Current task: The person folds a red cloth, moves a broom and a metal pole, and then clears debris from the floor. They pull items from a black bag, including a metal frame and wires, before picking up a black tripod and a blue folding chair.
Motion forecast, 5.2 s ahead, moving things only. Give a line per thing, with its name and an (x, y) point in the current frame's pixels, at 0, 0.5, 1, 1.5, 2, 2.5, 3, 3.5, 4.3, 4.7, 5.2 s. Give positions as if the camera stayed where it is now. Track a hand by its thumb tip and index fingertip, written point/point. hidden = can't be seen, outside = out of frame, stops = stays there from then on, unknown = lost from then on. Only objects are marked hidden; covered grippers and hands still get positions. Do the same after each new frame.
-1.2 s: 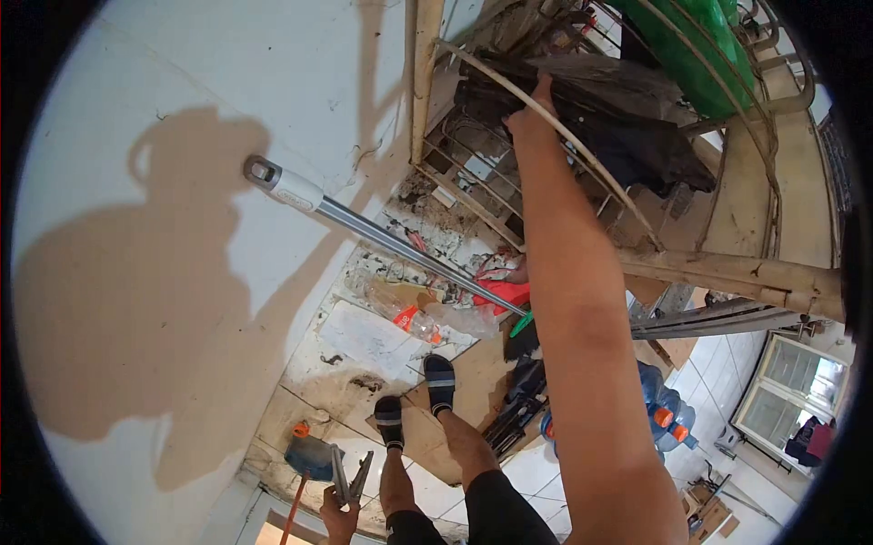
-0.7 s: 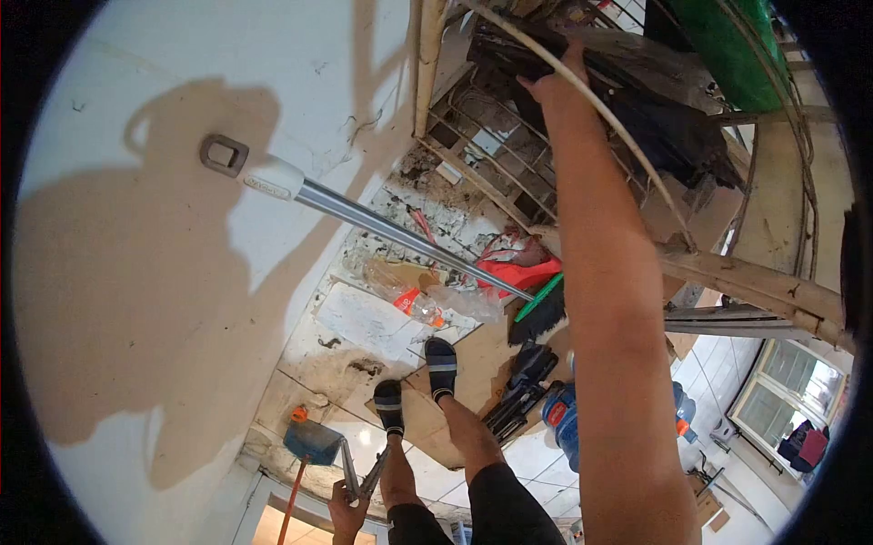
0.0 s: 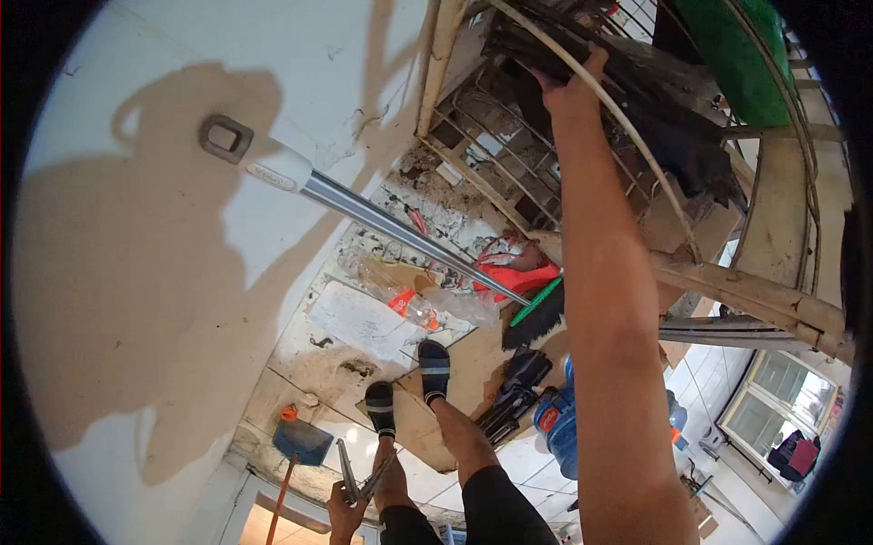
blue folding chair with black legs: (614, 93) (632, 95) (627, 101) (597, 122) (598, 126) (513, 146) (373, 247) (362, 355) (528, 508) (511, 511) (488, 508)
green broom with silver handle: (402, 233) (402, 233) (402, 233) (402, 233) (402, 233) (402, 233) (402, 233) (398, 388) (386, 267) (407, 259) (407, 259)
V-shaped metal frame piece: (360, 484) (358, 484) (352, 484) (356, 483) (356, 485) (356, 488) (333, 490) (302, 510) (254, 440) (402, 524) (443, 495)
left hand: (364, 497)/(348, 485) (358, 496)/(347, 485) (355, 496)/(343, 484) (358, 496)/(343, 484) (358, 497)/(345, 485) (354, 499)/(343, 488) (322, 476)/(308, 466) (286, 493)/(264, 464) (236, 438)/(218, 404) (412, 526)/(398, 516) (466, 529)/(461, 503)
right hand: (595, 43)/(577, 44) (610, 51)/(590, 60) (602, 57)/(584, 61) (594, 105)/(574, 106) (575, 97)/(560, 114) (456, 155)/(472, 168) (340, 271)/(351, 258) (352, 352)/(325, 334) (528, 541)/(499, 536) (484, 544)/(477, 527) outside/(486, 526)

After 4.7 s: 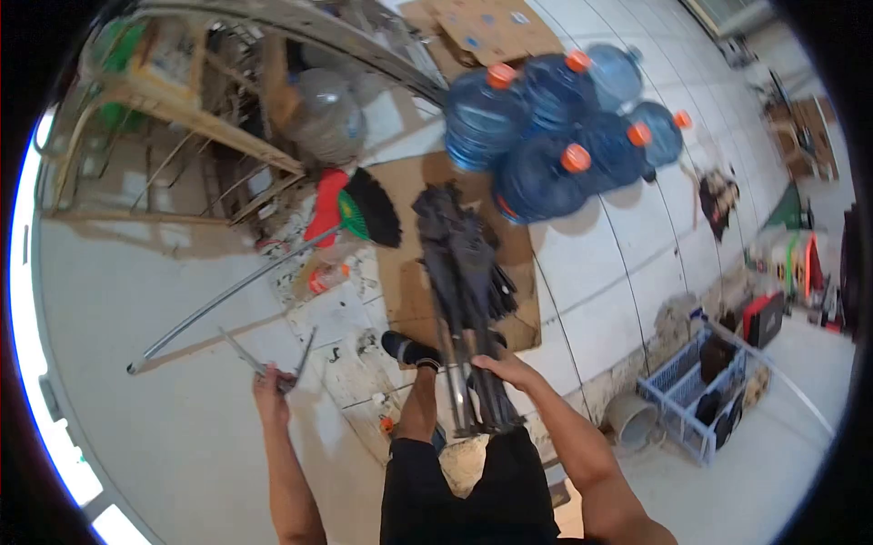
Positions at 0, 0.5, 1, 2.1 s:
blue folding chair with black legs: (461, 300) (410, 319) (401, 329) (392, 320)
V-shaped metal frame piece: (280, 373) (377, 346) (452, 322) (440, 307)
dark folded tripod chair: (501, 290) (501, 290) (501, 290) (442, 242)
left hand: (272, 365)/(272, 368) (426, 359)/(425, 342) (418, 351)/(423, 346) (424, 342)/(420, 333)
right hand: (474, 360)/(474, 351) (451, 383)/(467, 340) (462, 282)/(480, 260) (454, 237)/(459, 227)

